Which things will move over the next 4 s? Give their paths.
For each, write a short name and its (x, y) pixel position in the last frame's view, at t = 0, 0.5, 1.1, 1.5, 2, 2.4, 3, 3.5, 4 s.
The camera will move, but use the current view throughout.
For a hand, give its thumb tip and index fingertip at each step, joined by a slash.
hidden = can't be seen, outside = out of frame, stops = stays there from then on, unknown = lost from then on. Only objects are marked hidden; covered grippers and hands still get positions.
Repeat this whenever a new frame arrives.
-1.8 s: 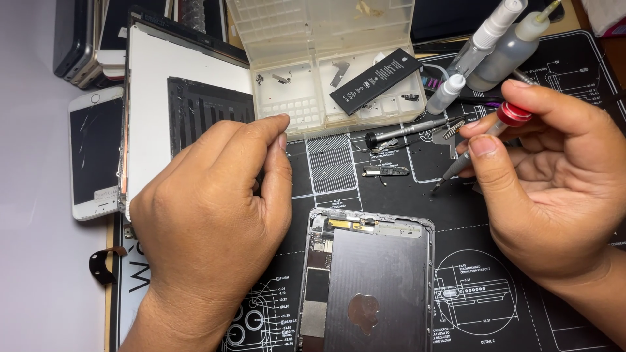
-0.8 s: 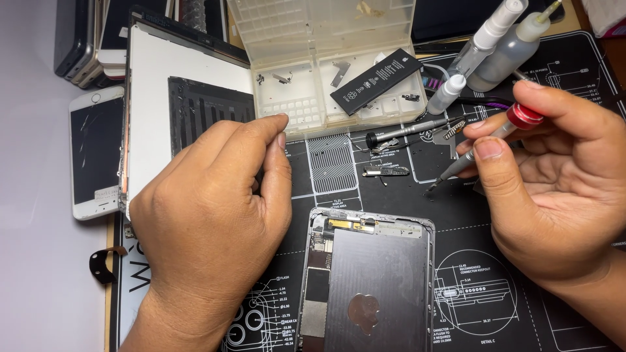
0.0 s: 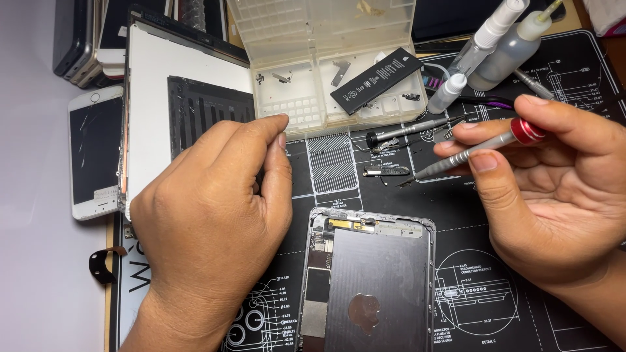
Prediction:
silver screwdriver with red cap: (471, 155) (482, 154) (482, 154) (480, 154) (481, 153) (481, 153) (483, 154) (484, 155) (514, 148)
right hand: (482, 152)/(526, 107) (496, 147)/(540, 103) (476, 138)/(524, 97) (474, 138)/(516, 98) (472, 136)/(514, 96) (474, 136)/(517, 96) (480, 136)/(523, 95) (484, 137)/(523, 95) (528, 130)/(574, 88)

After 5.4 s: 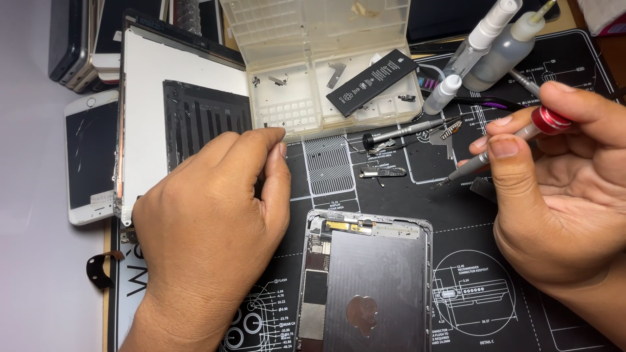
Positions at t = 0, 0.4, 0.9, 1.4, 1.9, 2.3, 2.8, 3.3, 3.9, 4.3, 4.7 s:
silver screwdriver with red cap: (498, 152) (494, 152) (492, 154) (494, 154) (472, 158) (456, 164) (428, 161) (395, 165) (414, 159) (412, 161) (410, 167)
left hand: (269, 149)/(277, 141) (288, 176)/(297, 165) (299, 195)/(311, 159) (299, 196)/(309, 158) (280, 182)/(291, 152) (272, 179)/(283, 158) (279, 173)/(285, 157) (293, 179)/(288, 184) (324, 188)/(305, 197) (321, 187)/(301, 204) (321, 190)/(304, 203)
right hand: (503, 133)/(552, 94) (496, 137)/(547, 98) (496, 137)/(544, 99) (495, 138)/(546, 100) (485, 150)/(534, 118) (476, 155)/(526, 132) (449, 152)/(492, 130) (426, 161)/(461, 145) (443, 147)/(483, 132) (441, 152)/(481, 135) (439, 156)/(478, 140)

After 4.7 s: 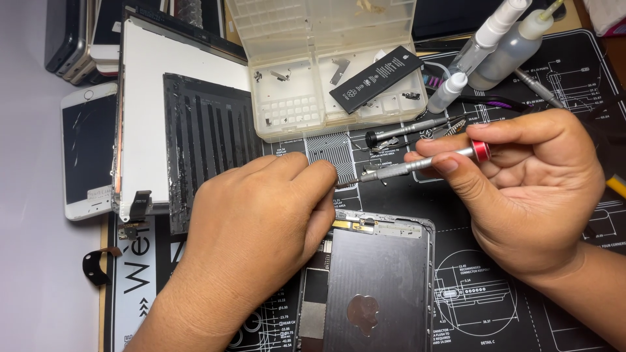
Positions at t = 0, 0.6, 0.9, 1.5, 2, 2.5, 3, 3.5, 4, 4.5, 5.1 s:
silver screwdriver with red cap: (415, 165) (409, 170) (411, 173) (405, 185) (408, 180) (422, 157) (397, 159) (384, 164) (390, 162) (385, 163) (399, 155)
left hand: (324, 188)/(306, 201) (322, 192)/(305, 203) (312, 198)/(309, 199) (322, 199)/(309, 199) (309, 174)/(299, 182) (321, 195)/(309, 201) (286, 171)/(274, 188) (286, 169)/(273, 181) (296, 178)/(290, 181) (305, 184)/(295, 190) (312, 181)/(296, 191)
right hand: (445, 155)/(485, 139) (430, 168)/(469, 146) (428, 175)/(469, 153) (421, 192)/(451, 163) (433, 190)/(458, 161) (448, 154)/(484, 138) (418, 160)/(444, 143) (404, 166)/(429, 150) (411, 163)/(440, 148) (407, 162)/(432, 148) (422, 150)/(454, 139)

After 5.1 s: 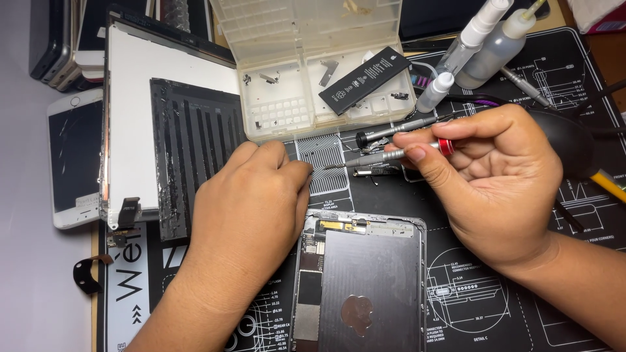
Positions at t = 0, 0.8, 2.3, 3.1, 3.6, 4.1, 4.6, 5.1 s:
silver screwdriver with red cap: (389, 155) (442, 149) (475, 171) (461, 170) (460, 174) (473, 158) (453, 170) (421, 193)
opened grey tablet housing: (358, 299) (358, 299) (358, 299) (358, 299) (358, 300) (350, 301) (358, 297) (372, 289)
left hand: (305, 183)/(289, 193) (304, 171)/(297, 171) (373, 215)/(365, 210) (362, 219)/(358, 167) (341, 221)/(324, 216) (324, 229)/(305, 221) (305, 237)/(276, 232) (293, 262)/(264, 257)
right hand: (412, 150)/(443, 138) (489, 118)/(524, 105) (508, 156)/(565, 126) (490, 151)/(540, 124) (492, 161)/(539, 133) (506, 132)/(549, 94) (473, 135)/(484, 94) (438, 157)/(434, 139)

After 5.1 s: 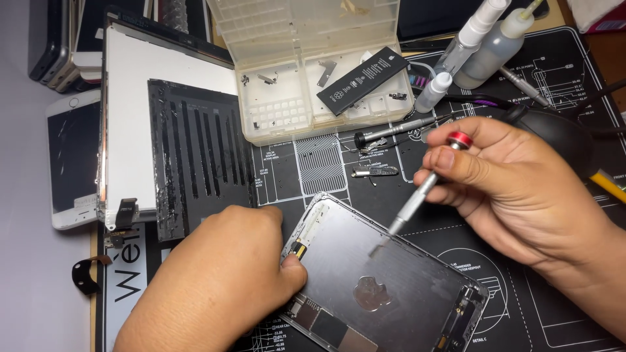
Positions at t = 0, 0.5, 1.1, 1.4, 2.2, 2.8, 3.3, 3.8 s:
silver screwdriver with red cap: (420, 194) (415, 197) (375, 235) (386, 245) (354, 272) stops
left hand: (292, 262)/(262, 258) (289, 261)/(262, 259) (289, 261)/(278, 266) stops
right hand: (436, 157)/(432, 140) (439, 153)/(445, 164) (403, 260)/(389, 224) (394, 256)/(366, 243) (365, 289)/(339, 255) stops

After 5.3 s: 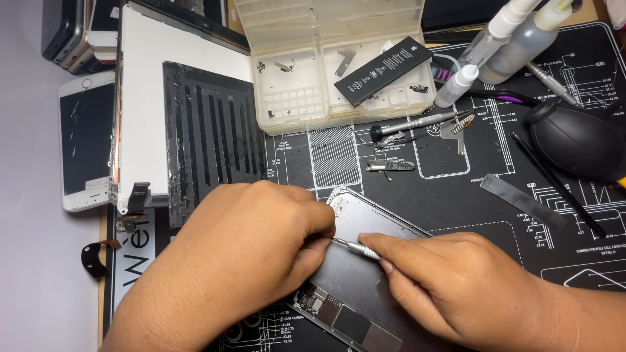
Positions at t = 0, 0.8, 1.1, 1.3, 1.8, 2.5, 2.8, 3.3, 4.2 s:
silver screwdriver with red cap: (381, 258) (382, 253) (382, 252) (383, 252) (384, 253) (390, 245) (395, 232) (407, 215) (408, 212)
left hand: (320, 243)/(307, 243) (317, 237)/(305, 240) (321, 231)/(309, 235) (323, 225)/(310, 232) (317, 238)/(309, 244) (324, 218)/(317, 219) (308, 175)/(307, 186) (333, 146)/(347, 164) (347, 167)/(360, 167)
right hand: (391, 269)/(365, 239) (392, 264)/(367, 236) (391, 263)/(366, 236) (390, 263)/(366, 236) (390, 261)/(365, 236) (393, 254)/(366, 230) (402, 240)/(372, 217) (421, 223)/(389, 207) (422, 219)/(391, 201)

